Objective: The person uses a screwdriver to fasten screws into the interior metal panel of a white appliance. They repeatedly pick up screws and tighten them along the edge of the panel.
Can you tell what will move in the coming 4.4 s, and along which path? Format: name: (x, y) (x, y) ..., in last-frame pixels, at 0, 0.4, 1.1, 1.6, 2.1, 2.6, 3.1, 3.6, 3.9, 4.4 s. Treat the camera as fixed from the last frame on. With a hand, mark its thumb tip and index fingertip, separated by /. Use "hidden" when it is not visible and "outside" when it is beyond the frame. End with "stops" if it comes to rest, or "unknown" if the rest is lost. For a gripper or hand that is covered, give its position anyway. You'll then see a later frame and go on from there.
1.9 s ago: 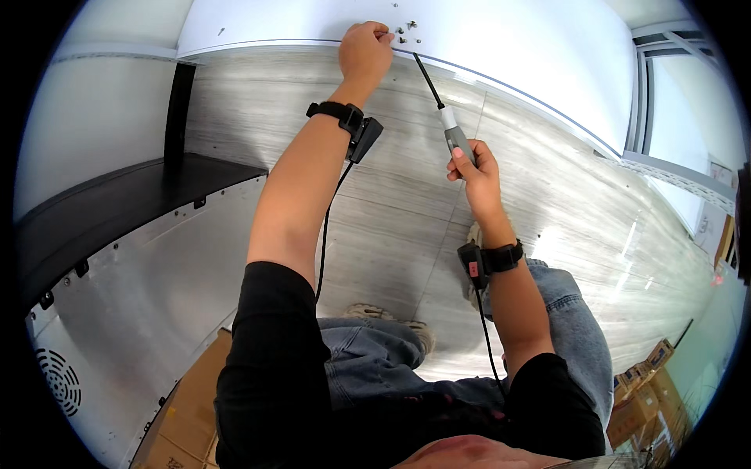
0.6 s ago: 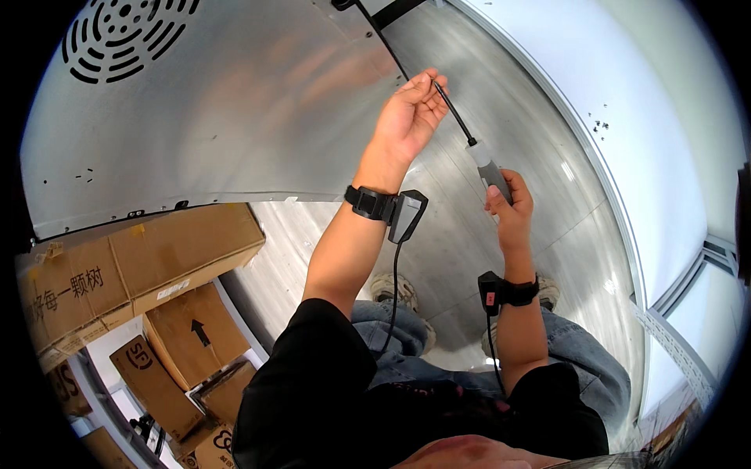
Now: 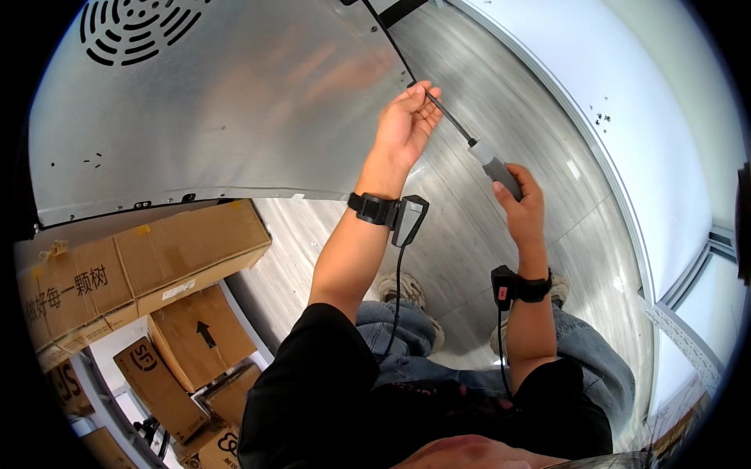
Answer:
gray and white screwdriver: (482, 154) (476, 153) (469, 114) (467, 113) (464, 109) (468, 106) (468, 100) stops
small metal screw: (425, 91) (419, 94) (398, 35) (399, 30) (396, 28) (398, 28) (391, 26) stops
left hand: (418, 87)/(427, 84) (411, 89)/(420, 86) (395, 41)/(409, 43) (393, 35)/(412, 35) (392, 36)/(412, 34) (402, 36)/(423, 37) (405, 32)/(429, 36) (410, 34)/(429, 39) (413, 34)/(421, 47) (402, 36)/(424, 34)
right hand: (497, 182)/(502, 172) (490, 185)/(500, 173) (489, 165)/(511, 144) (484, 168)/(508, 148) (487, 164)/(509, 143) (487, 161)/(506, 140) (496, 161)/(517, 138) (495, 162)/(526, 133) (486, 168)/(522, 138) (493, 151)/(511, 150)

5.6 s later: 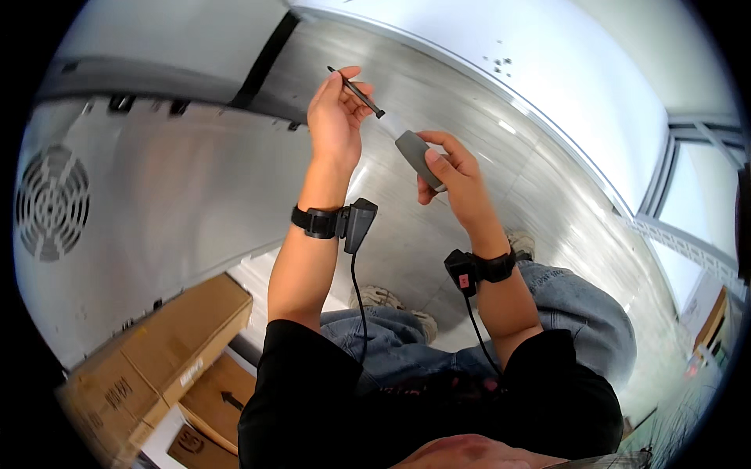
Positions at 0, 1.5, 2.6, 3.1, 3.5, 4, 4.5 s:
gray and white screwdriver: (394, 127) (404, 149) (374, 170) (370, 168) (348, 165) (344, 159) (341, 157)
small metal screw: hidden (334, 100) (300, 131) (303, 130) (290, 119) stops
left hand: (334, 76)/(358, 69) (330, 97)/(339, 97) (296, 132)/(303, 127) (299, 130)/(309, 126) (289, 124)/(300, 116) stops
right hand: (431, 149)/(425, 148) (425, 164)/(431, 160) (396, 183)/(402, 180) (390, 178)/(396, 182) (366, 184)/(375, 181) (362, 179)/(373, 176) (367, 174)/(374, 172)

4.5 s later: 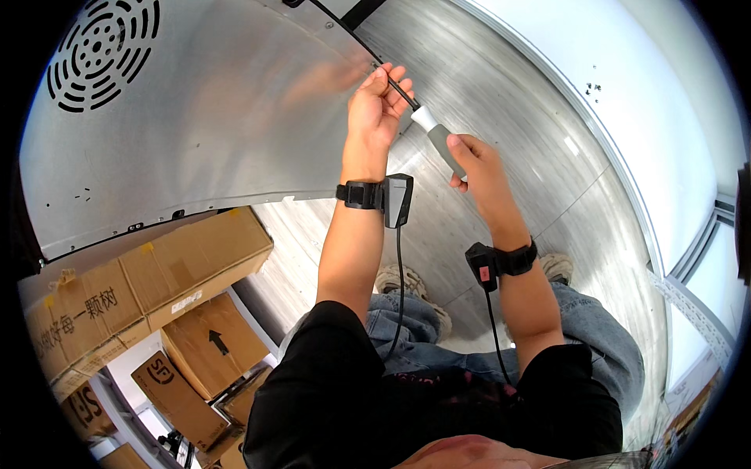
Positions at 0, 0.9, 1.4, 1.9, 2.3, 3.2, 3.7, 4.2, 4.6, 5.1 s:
gray and white screwdriver: (425, 118) (429, 114) (431, 119) (521, 127) (585, 173) (536, 160) (411, 174) (403, 195) (401, 201) (410, 206)
small metal screw: hidden hidden hidden hidden (585, 91) (515, 102) (347, 153) (336, 191) (343, 201) (365, 176)
left hand: (379, 69)/(389, 66) (377, 69)/(394, 67) (369, 66)/(386, 61) (489, 69)/(500, 70) (583, 99)/(579, 89) (508, 92)/(508, 91) (342, 157)/(347, 151) (332, 192)/(334, 185) (338, 201)/(340, 194) (361, 178)/(365, 169)
right hand: (450, 142)/(454, 143) (464, 140)/(463, 138) (477, 143)/(469, 142) (549, 159)/(537, 155) (586, 194)/(578, 193) (543, 184)/(539, 183) (435, 182)/(434, 178) (426, 195)/(426, 190) (422, 203)/(423, 195) (424, 218)/(428, 212)

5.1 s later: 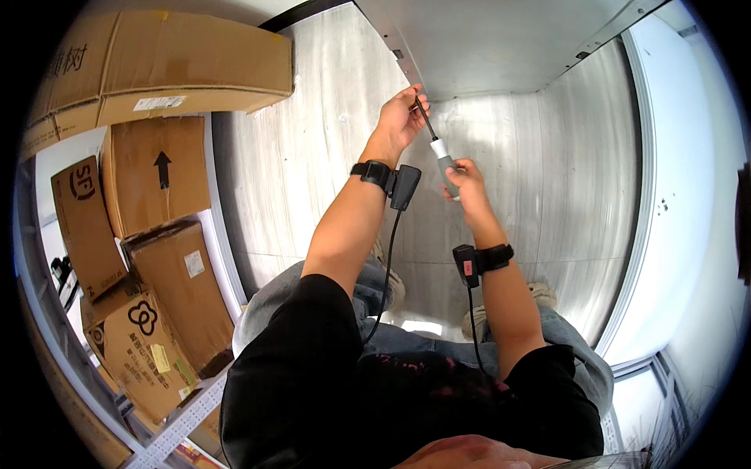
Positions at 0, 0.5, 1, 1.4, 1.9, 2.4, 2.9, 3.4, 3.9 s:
gray and white screwdriver: (439, 148) (433, 136) (424, 131) (426, 130) stops
small metal screw: (415, 93) (419, 73) (414, 68) (418, 68) (420, 72) (421, 70) hidden hidden hidden
left hand: (411, 92)/(419, 88) (415, 71)/(425, 71) (410, 66)/(424, 72) (414, 67)/(424, 71) (417, 74)/(429, 74) (421, 79)/(426, 76) stops
right hand: (447, 167)/(450, 165) (436, 160)/(442, 158) (427, 152)/(432, 152) (429, 151)/(432, 152) (435, 151)/(432, 151) (445, 146)/(432, 155) (444, 143)/(426, 153) stops

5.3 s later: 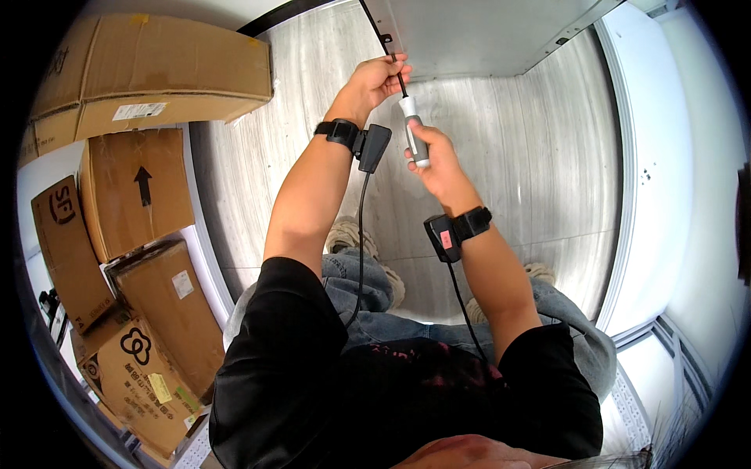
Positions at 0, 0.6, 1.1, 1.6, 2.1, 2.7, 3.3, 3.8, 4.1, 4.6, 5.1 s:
gray and white screwdriver: (408, 108) (405, 114) (539, 72) (693, 192) (654, 230) (651, 227) (650, 231) (648, 225) (646, 195) (629, 153) (613, 94)
small metal screw: hidden hidden hidden hidden (633, 166) (632, 165) (642, 161) (643, 161) (619, 140) (556, 87) (477, 8)
left hand: (400, 61)/(406, 58) (403, 69)/(407, 59) (487, 42)/(497, 52) (644, 145)/(640, 141) (630, 166)/(633, 158) (634, 170)/(634, 166) (646, 158)/(642, 157) (644, 157)/(642, 161) (618, 136)/(623, 143) (553, 81)/(557, 92) outside/(473, 11)
right hand: (420, 119)/(411, 131) (419, 126)/(401, 138) (550, 83)/(558, 105) (695, 202)/(685, 208) (654, 241)/(646, 239) (651, 239)/(644, 234) (649, 243)/(642, 238) (647, 237)/(642, 232) (647, 212)/(642, 207) (640, 176)/(637, 171) (641, 128)/(630, 132)

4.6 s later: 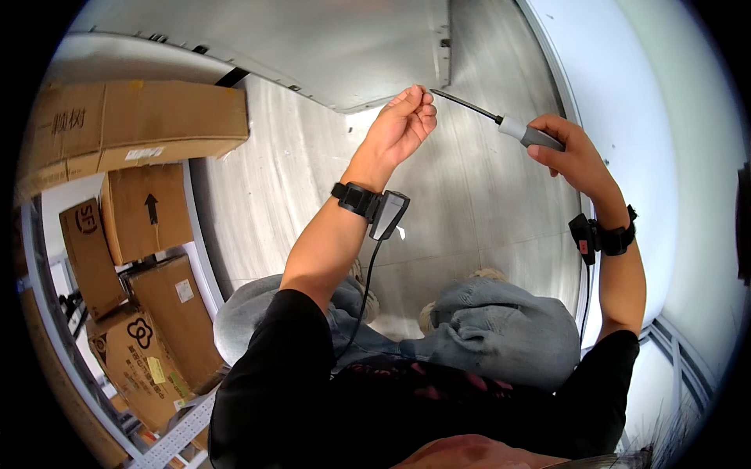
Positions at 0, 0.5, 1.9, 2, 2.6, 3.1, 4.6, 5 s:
gray and white screwdriver: (513, 128) (373, 87) (288, 145) (290, 145) (286, 140) (279, 138) (259, 127) (264, 126)
small metal screw: (422, 88) (302, 64) (261, 105) (260, 104) (251, 83) (258, 63) (252, 57) (252, 57)
left hand: (415, 85)/(422, 92) (290, 62)/(300, 67) (256, 99)/(260, 100) (256, 99)/(260, 101) (246, 76)/(254, 81) (253, 62)/(268, 57) (253, 59)/(259, 71) (258, 60)/(265, 70)
right hand: (530, 149)/(533, 144) (396, 104)/(412, 109) (298, 169)/(316, 159) (300, 168)/(316, 161) (291, 167)/(306, 155) (274, 173)/(289, 157) (265, 158)/(253, 175) (261, 160)/(265, 177)

